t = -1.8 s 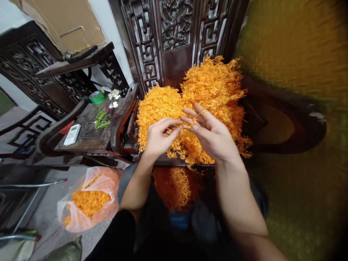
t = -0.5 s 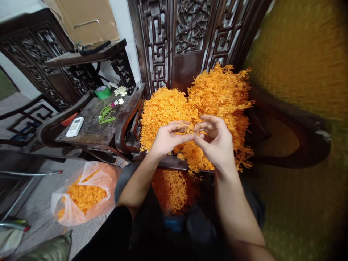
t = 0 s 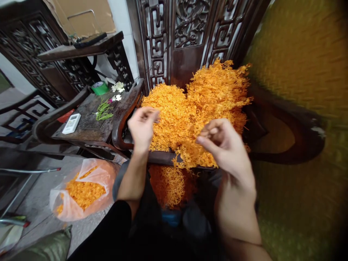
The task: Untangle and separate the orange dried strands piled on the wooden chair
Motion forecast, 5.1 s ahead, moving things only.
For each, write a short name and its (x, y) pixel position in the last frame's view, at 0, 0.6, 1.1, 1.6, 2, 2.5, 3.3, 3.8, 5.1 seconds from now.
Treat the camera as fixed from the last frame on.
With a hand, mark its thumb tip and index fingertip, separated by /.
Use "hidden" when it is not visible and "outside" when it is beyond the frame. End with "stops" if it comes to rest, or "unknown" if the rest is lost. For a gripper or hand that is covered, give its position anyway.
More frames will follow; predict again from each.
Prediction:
orange branching sprig: (196, 145) (202, 139) (196, 137) (214, 143) (212, 136) (212, 142) (194, 139) (197, 138) (201, 138)
left hand: (161, 113)/(157, 114) (201, 149)/(198, 146) (194, 140)/(198, 143) (191, 158)/(199, 164) (162, 95)/(161, 91) (197, 134)/(199, 117) (187, 136)/(184, 130) (187, 137)/(186, 130) (186, 140)/(186, 131)
right hand: (198, 137)/(207, 131) (215, 124)/(216, 120) (192, 133)/(199, 129) (215, 121)/(226, 121) (217, 122)/(224, 119) (241, 115)/(236, 114) (185, 132)/(185, 134) (185, 137)/(186, 139) (198, 126)/(200, 127)

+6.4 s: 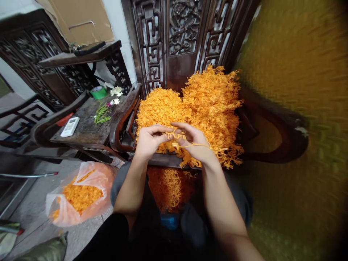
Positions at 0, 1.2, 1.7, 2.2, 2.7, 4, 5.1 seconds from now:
orange branching sprig: (186, 142) (222, 150) (210, 136) (186, 139) (181, 136) (195, 141) (189, 135)
left hand: (175, 136)/(173, 130) (158, 94)/(163, 89) (156, 95)/(159, 93) (188, 137)/(191, 127) (177, 130)/(173, 127) (151, 112)/(150, 107) (188, 133)/(187, 131)
right hand: (172, 141)/(170, 125) (209, 147)/(199, 147) (213, 126)/(202, 125) (182, 135)/(188, 129) (168, 139)/(172, 138) (198, 121)/(196, 127) (196, 120)/(193, 126)

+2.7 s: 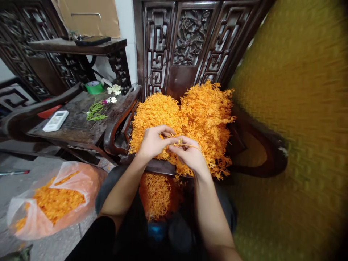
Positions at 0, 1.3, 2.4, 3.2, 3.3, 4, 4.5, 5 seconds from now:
orange branching sprig: (182, 145) (195, 151) (190, 145) (204, 154) (206, 151) (198, 153) (215, 150) (206, 149)
left hand: (178, 139)/(174, 135) (154, 117)/(153, 112) (189, 143)/(187, 141) (154, 122)/(156, 122) (156, 122)/(160, 123) (182, 139)/(179, 131) (166, 126)/(167, 125) (167, 111)/(167, 96)
right hand: (168, 147)/(171, 146) (201, 133)/(196, 138) (199, 131)/(194, 136) (205, 143)/(213, 148) (214, 140)/(220, 145) (211, 140)/(213, 145) (234, 136)/(234, 145) (215, 138)/(219, 146)

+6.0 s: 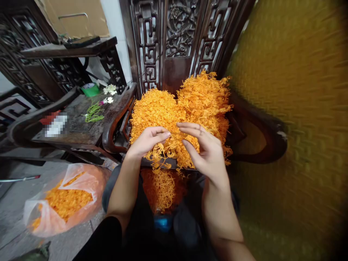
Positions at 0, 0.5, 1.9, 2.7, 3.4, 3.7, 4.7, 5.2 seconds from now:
orange branching sprig: (170, 144) (175, 143) (176, 137) (204, 130) (176, 141) (176, 144) (188, 164) (206, 150)
left hand: (173, 134)/(169, 140) (175, 142)/(178, 136) (171, 134)/(160, 142) (164, 132)/(157, 142) (163, 120)/(168, 132) (163, 121)/(158, 134) (153, 102)/(152, 111) (161, 92)/(157, 86)
right hand: (185, 142)/(179, 131) (178, 138)/(176, 139) (184, 132)/(181, 134) (214, 119)/(215, 131) (175, 136)/(185, 143) (170, 142)/(187, 149) (173, 150)/(182, 157) (194, 137)/(200, 146)

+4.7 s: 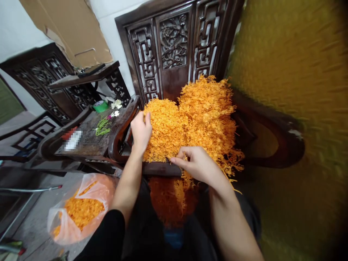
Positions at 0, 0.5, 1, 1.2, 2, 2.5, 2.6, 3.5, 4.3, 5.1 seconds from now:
orange branching sprig: (188, 170) (204, 156) (194, 149) (189, 147) (179, 149) (180, 141) (182, 140) (179, 140) (203, 128) (180, 143)
left hand: (150, 113)/(151, 121) (161, 101)/(157, 96) (193, 154)/(188, 134) (194, 159)/(183, 130) (169, 148)/(172, 152) (152, 133)/(151, 126) (151, 132)/(151, 124) (177, 136)/(174, 145) (183, 166)/(174, 180) (182, 148)/(177, 156)
right hand: (171, 157)/(181, 164) (189, 143)/(198, 152) (200, 127)/(198, 138) (194, 128)/(193, 136) (183, 144)/(181, 142) (187, 138)/(189, 130) (189, 138)/(190, 130) (180, 137)/(184, 130) (197, 125)/(202, 132) (183, 129)/(188, 137)

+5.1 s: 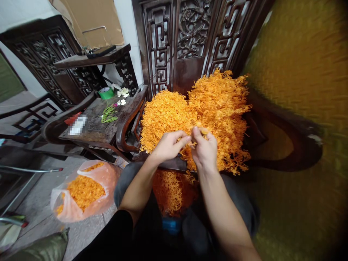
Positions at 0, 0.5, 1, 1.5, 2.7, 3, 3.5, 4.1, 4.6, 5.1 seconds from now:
orange branching sprig: (194, 138) (186, 141) (187, 142) (183, 148) (277, 202) (313, 223) (170, 185) hidden hidden hidden
orange branching sprig: hidden hidden hidden hidden hidden hidden hidden (195, 145) (216, 128) (209, 147)
left hand: (196, 142)/(189, 150) (175, 128)/(179, 129) (171, 127)/(172, 131) (173, 135)/(172, 130) (166, 75)/(161, 69) (175, 85)/(179, 82) (168, 146)/(176, 147) (176, 154)/(182, 156) (192, 156)/(195, 155) (207, 171)/(215, 168)
right hand: (199, 124)/(201, 133) (183, 134)/(184, 138) (185, 135)/(188, 139) (180, 147)/(182, 150) unknown

